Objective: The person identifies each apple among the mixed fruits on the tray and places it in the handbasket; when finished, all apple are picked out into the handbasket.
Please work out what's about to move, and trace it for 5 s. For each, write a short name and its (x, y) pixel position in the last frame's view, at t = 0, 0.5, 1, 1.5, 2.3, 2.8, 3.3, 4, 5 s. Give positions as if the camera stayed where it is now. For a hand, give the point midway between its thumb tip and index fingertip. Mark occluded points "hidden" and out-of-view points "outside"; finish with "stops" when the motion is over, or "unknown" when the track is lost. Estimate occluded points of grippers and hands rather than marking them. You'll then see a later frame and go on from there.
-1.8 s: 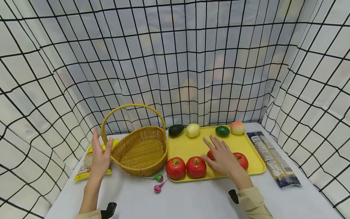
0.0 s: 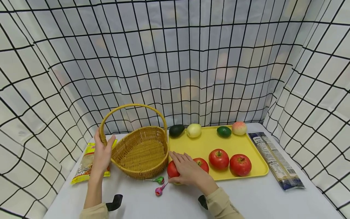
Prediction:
red apple: (176, 170) (177, 170) (183, 168) (172, 157) (132, 149) (132, 153) stops
right hand: (162, 166) (165, 170) (169, 169) (160, 158) (120, 150) (120, 153) (120, 156) (140, 149) (182, 165)

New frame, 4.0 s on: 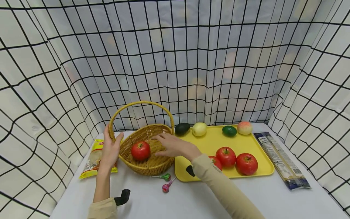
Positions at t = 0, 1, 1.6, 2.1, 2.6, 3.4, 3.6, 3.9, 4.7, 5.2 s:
red apple: (214, 165) (214, 165) (211, 167) (210, 167) (210, 164) (170, 145) (161, 142) (159, 142) (161, 147) (161, 147)
right hand: (147, 146) (189, 163) (195, 170) (195, 171) (193, 165) (156, 149) (147, 146) (146, 146) (149, 150) (146, 148)

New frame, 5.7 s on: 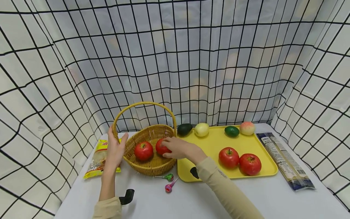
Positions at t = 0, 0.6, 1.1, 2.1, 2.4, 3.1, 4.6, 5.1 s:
red apple: (229, 158) (229, 158) (229, 158) (228, 159) (228, 161) (213, 156) (146, 132) (145, 135)
right hand: (156, 149) (202, 146) (208, 153) (213, 159) (212, 160) (197, 154) (133, 131) (132, 135)

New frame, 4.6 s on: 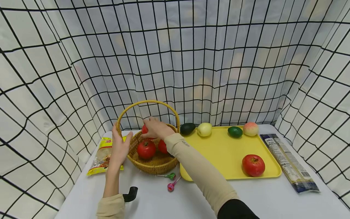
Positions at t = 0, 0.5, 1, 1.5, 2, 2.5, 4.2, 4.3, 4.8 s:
red apple: (150, 131) (148, 133) (151, 139) stops
red apple: (253, 165) (253, 165) (253, 165) (253, 165) (253, 165) (253, 165) hidden (251, 165) (230, 161)
right hand: (137, 129) (136, 133) (137, 137) (137, 137) (141, 135) (166, 139) unknown

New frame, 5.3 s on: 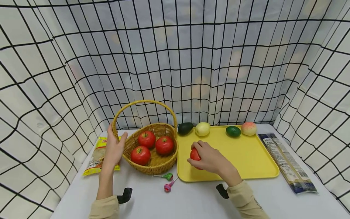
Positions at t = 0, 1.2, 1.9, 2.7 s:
red apple: (200, 157) (161, 129) (162, 131) (164, 138)
right hand: (182, 155) (146, 125) (147, 127) (148, 137)

